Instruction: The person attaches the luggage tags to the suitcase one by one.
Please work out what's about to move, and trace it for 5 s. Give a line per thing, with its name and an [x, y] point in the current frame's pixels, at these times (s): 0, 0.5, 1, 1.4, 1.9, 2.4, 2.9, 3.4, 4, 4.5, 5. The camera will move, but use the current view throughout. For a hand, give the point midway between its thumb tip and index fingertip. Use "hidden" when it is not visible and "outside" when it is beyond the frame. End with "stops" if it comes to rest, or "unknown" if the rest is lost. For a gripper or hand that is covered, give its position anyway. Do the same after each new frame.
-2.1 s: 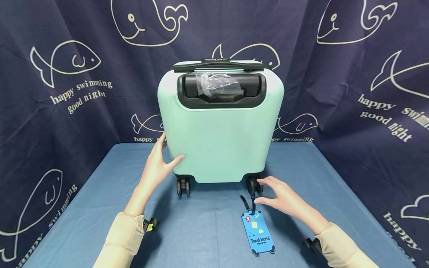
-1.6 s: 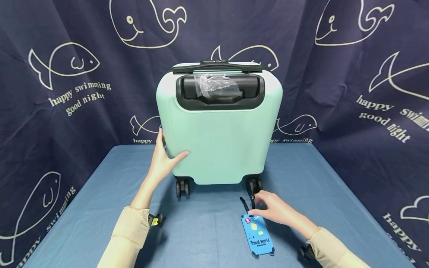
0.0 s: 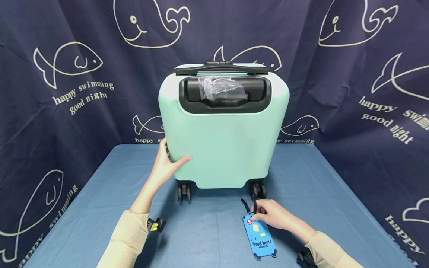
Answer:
blue luggage tag with black strap: [259, 235] [260, 234] [262, 232] [264, 229] [264, 227] [266, 216] [267, 203] [267, 191] [267, 181] [268, 168] [269, 156]
right hand: [256, 217] [257, 215] [260, 213] [263, 209] [265, 209] [271, 205] [275, 190] [274, 178] [276, 163] [279, 150] [280, 135]

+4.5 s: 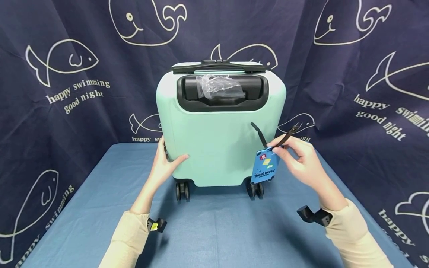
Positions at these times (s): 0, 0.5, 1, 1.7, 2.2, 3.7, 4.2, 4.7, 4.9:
blue luggage tag with black strap: [265, 165] [267, 154] [270, 138] [271, 121] [268, 101] [249, 89] stops
right hand: [276, 148] [278, 133] [282, 117] [275, 93] [270, 72] [241, 63] stops

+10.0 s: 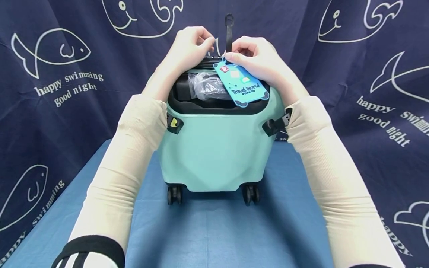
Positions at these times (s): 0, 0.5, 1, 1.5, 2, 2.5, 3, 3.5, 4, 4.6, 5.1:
left hand: [217, 40] [219, 50] [221, 51] [222, 50] [225, 53] [224, 52] [219, 44] [217, 38] [219, 47] [220, 51] [218, 50]

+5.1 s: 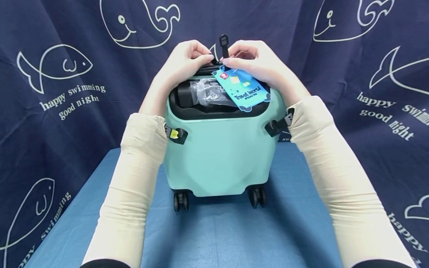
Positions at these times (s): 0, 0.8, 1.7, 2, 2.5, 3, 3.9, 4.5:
blue luggage tag with black strap: [241, 89] [239, 88] [238, 88] [237, 88] [229, 88] [232, 87] [231, 89] [231, 83]
right hand: [230, 61] [230, 61] [233, 55] [235, 50] [234, 45] [237, 44] [230, 50] [232, 48]

